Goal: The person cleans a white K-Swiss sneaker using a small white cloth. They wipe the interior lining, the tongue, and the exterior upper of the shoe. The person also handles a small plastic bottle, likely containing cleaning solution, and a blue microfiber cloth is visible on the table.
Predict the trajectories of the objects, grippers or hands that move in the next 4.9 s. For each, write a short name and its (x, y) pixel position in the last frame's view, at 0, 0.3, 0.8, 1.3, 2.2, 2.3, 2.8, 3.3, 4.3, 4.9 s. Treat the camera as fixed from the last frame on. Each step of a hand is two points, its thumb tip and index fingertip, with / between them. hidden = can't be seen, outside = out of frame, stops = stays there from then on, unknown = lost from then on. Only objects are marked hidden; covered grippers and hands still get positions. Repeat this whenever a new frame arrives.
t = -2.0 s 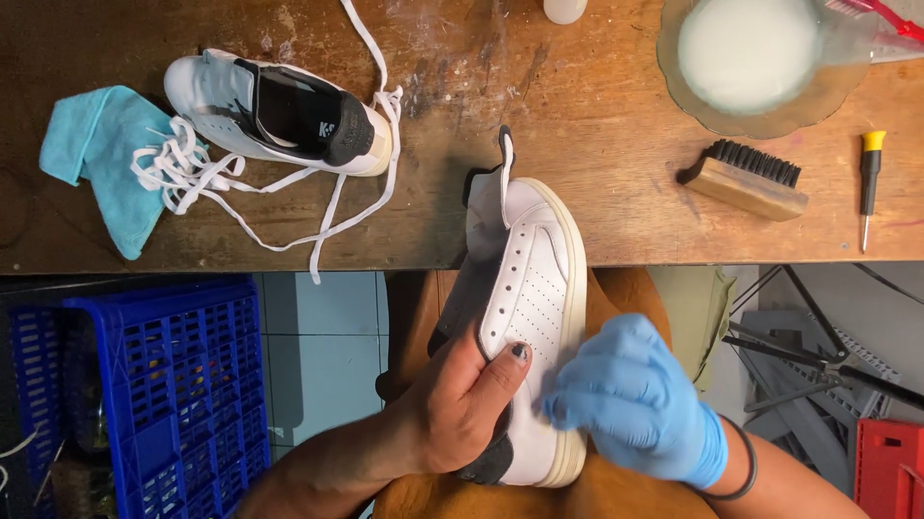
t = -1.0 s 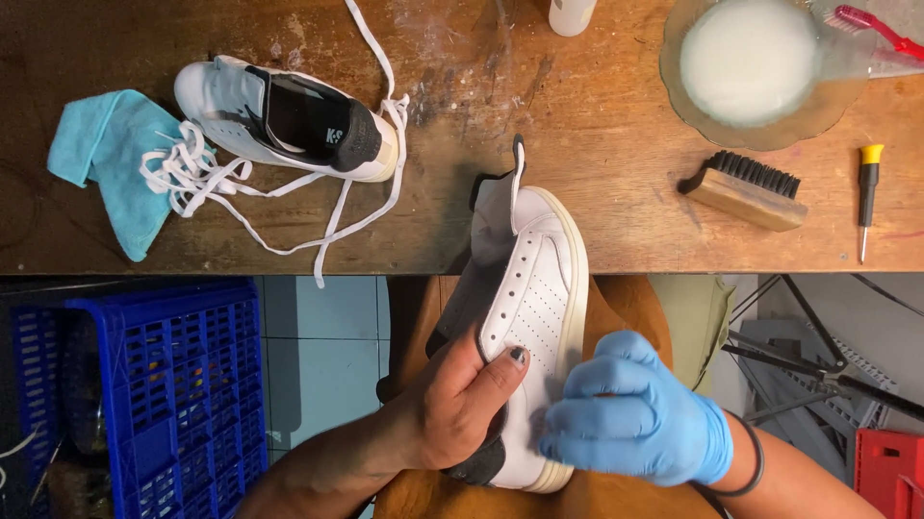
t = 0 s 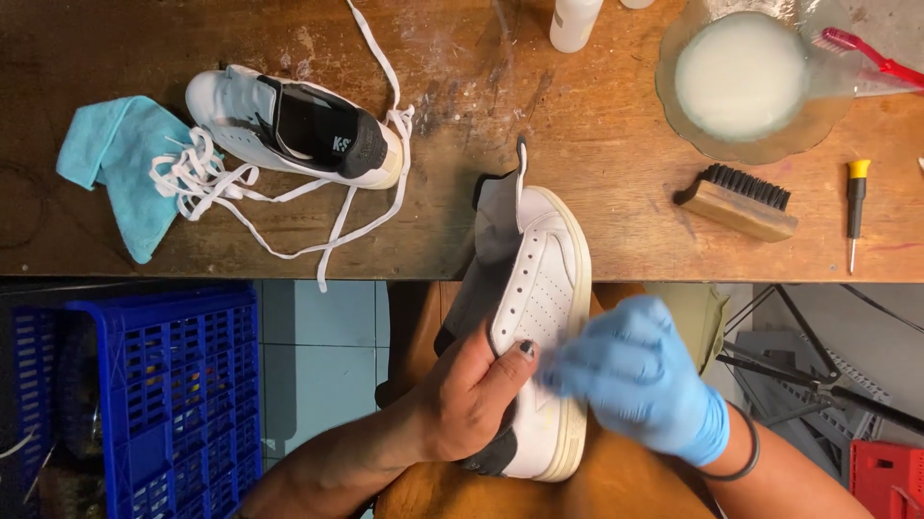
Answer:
white unlaced K-Swiss sneaker: (531, 326) (522, 316) (528, 251) (543, 227) (565, 203) stops
small white cleaning cloth: hidden (635, 324) (703, 281) (821, 310) (761, 377) (750, 381) (758, 369) (735, 368) (723, 353) (717, 367)
left hand: (533, 347)/(554, 291) (514, 333)/(527, 274) (524, 290)/(522, 218) (550, 274)/(547, 218) (760, 380)/(771, 373) (741, 375)/(754, 370) (750, 365)/(764, 348) (749, 375)/(746, 357) (724, 361)/(722, 352) (697, 359)/(701, 361)
right hand: (570, 370)/(545, 373) (638, 318)/(631, 327) (716, 292)/(721, 268) (817, 308)/(842, 323) (763, 378)/(776, 392) (761, 384)/(777, 394) (754, 386)/(766, 353) (738, 374)/(740, 365) (722, 369)/(740, 361) (721, 377)/(730, 375)

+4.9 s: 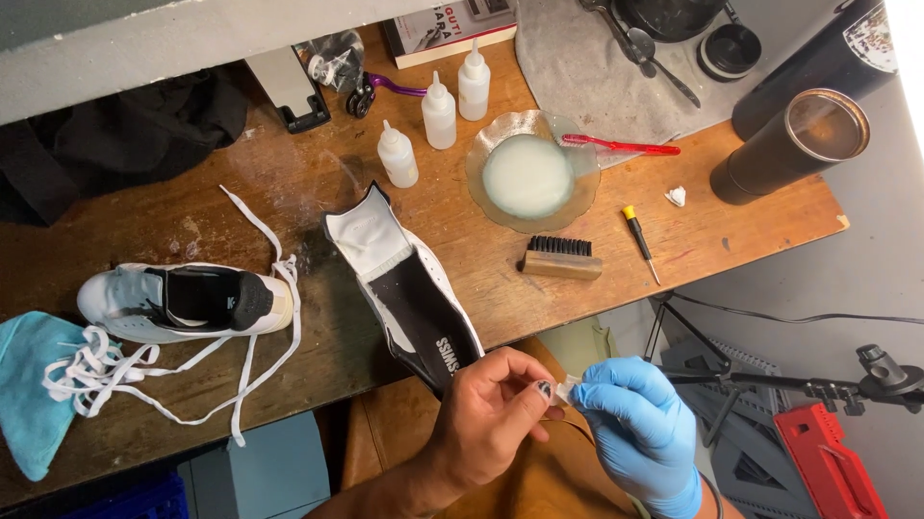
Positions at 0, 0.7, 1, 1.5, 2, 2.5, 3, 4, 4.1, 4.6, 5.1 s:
small white cleaning cloth: (566, 389) (567, 378) (570, 370) (565, 388) (572, 399) (579, 402) (575, 396) (560, 377) (561, 375) (570, 408) (564, 397)
left hand: (545, 389)/(551, 389) (536, 365)/(540, 363) (542, 376)/(540, 372) (574, 423)/(543, 349) (552, 387)/(568, 387) (568, 406)/(579, 390) (552, 383)/(559, 379) (553, 389)/(550, 359) (556, 392)/(552, 360) (566, 403)/(571, 387) (570, 417)/(563, 364)
right hand: (577, 397)/(579, 393) (591, 405)/(585, 400) (614, 402)/(600, 368) (581, 384)/(575, 385) (597, 396)/(580, 386) (590, 389)/(585, 389) (621, 370)/(609, 339) (560, 399)/(575, 371) (567, 393)/(575, 371) (575, 405)/(570, 408) (581, 399)/(585, 391)

